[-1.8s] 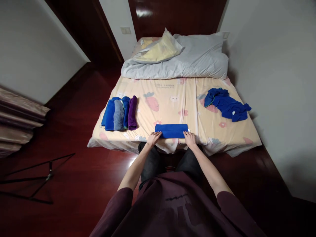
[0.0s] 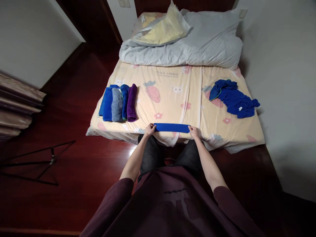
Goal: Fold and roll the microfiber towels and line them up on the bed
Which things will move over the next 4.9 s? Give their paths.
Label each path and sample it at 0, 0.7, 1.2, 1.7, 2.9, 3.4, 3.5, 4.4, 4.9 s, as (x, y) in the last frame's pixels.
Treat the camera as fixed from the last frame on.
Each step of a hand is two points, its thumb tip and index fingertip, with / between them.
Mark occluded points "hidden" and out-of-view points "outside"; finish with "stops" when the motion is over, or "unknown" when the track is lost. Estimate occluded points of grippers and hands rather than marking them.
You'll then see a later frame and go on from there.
blue microfiber towel: (172, 128) (172, 128) (173, 127) (182, 117) (137, 103) (139, 103) (138, 102) (137, 103) (133, 101)
left hand: (156, 126)/(155, 126) (167, 132)/(167, 134) (163, 120)/(160, 121) (185, 117)/(181, 109) (145, 117)/(141, 112) (145, 117)/(140, 112) (145, 117)/(140, 111) (145, 117)/(140, 111) (143, 117)/(129, 110)
right hand: (189, 126)/(188, 129) (179, 135)/(179, 126) (181, 136)/(180, 128) (177, 116)/(178, 110) (128, 103)/(134, 100) (129, 103)/(134, 101) (129, 103)/(134, 101) (128, 104)/(134, 101) (132, 107)/(143, 96)

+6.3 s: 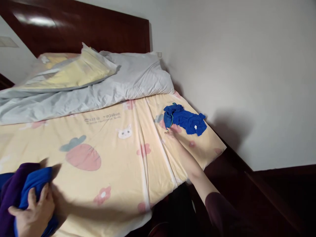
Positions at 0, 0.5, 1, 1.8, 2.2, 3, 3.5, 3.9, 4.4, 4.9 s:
blue towel with green trim: (171, 115) (169, 122) (165, 191) outside outside hidden outside outside outside (134, 205)

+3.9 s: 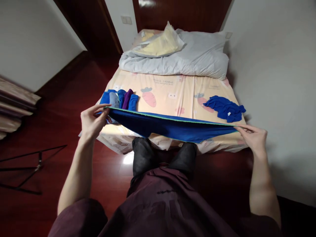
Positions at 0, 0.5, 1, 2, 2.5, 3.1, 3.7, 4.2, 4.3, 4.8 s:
blue towel with green trim: (170, 128) (178, 135) (182, 106) (175, 116) (174, 117) (177, 108) stops
left hand: (111, 109)/(112, 106) (115, 110)/(116, 112) (129, 70)/(129, 74) (143, 131)/(145, 132) (147, 130)/(150, 129) (163, 125)/(164, 120) (162, 124)/(164, 119) (162, 124)/(164, 119) (162, 124)/(164, 119) (182, 124)/(185, 121)
right hand: (235, 126)/(236, 125) (251, 129)/(252, 128) (248, 93)/(248, 92) (208, 139)/(204, 137) (203, 137)/(199, 133) (163, 124)/(162, 118) (182, 124)/(181, 120) (198, 126)/(198, 121) stops

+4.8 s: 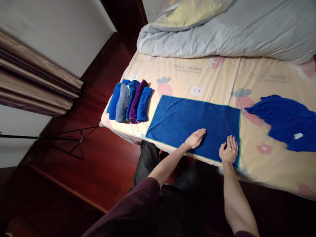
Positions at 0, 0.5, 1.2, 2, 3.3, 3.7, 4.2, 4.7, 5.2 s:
left hand: (202, 136)/(208, 132) (159, 123)/(162, 117) (198, 127)/(200, 119) (172, 108)/(172, 101) (167, 103)/(166, 96) (167, 102)/(165, 96) (167, 103)/(165, 96) (157, 131)/(156, 122) (150, 145)/(149, 134)
right hand: (225, 145)/(227, 136) (225, 144)/(227, 136) (224, 145)/(228, 136) (224, 145)/(227, 136) (215, 113)/(221, 108) (229, 111)/(236, 106) (226, 139)/(233, 131) (226, 138)/(233, 131) (231, 166)/(233, 155)

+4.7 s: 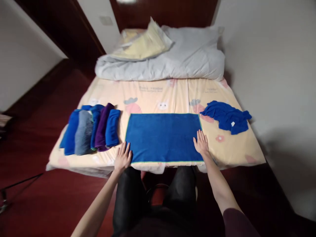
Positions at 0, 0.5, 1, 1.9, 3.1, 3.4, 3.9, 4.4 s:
left hand: (131, 152)/(130, 143) (126, 170)/(123, 158) (128, 190)/(128, 180) (130, 188)/(131, 179) (166, 119)/(169, 116) (166, 116)/(168, 113) (166, 111)/(167, 109) (163, 100)/(165, 99)
right hand: (194, 138)/(197, 131) (204, 160)/(203, 151) (192, 174)/(191, 167) (164, 165)/(165, 163) (165, 164)/(164, 161) (165, 165)/(164, 161) (165, 165)/(164, 162) (180, 171)/(179, 171)

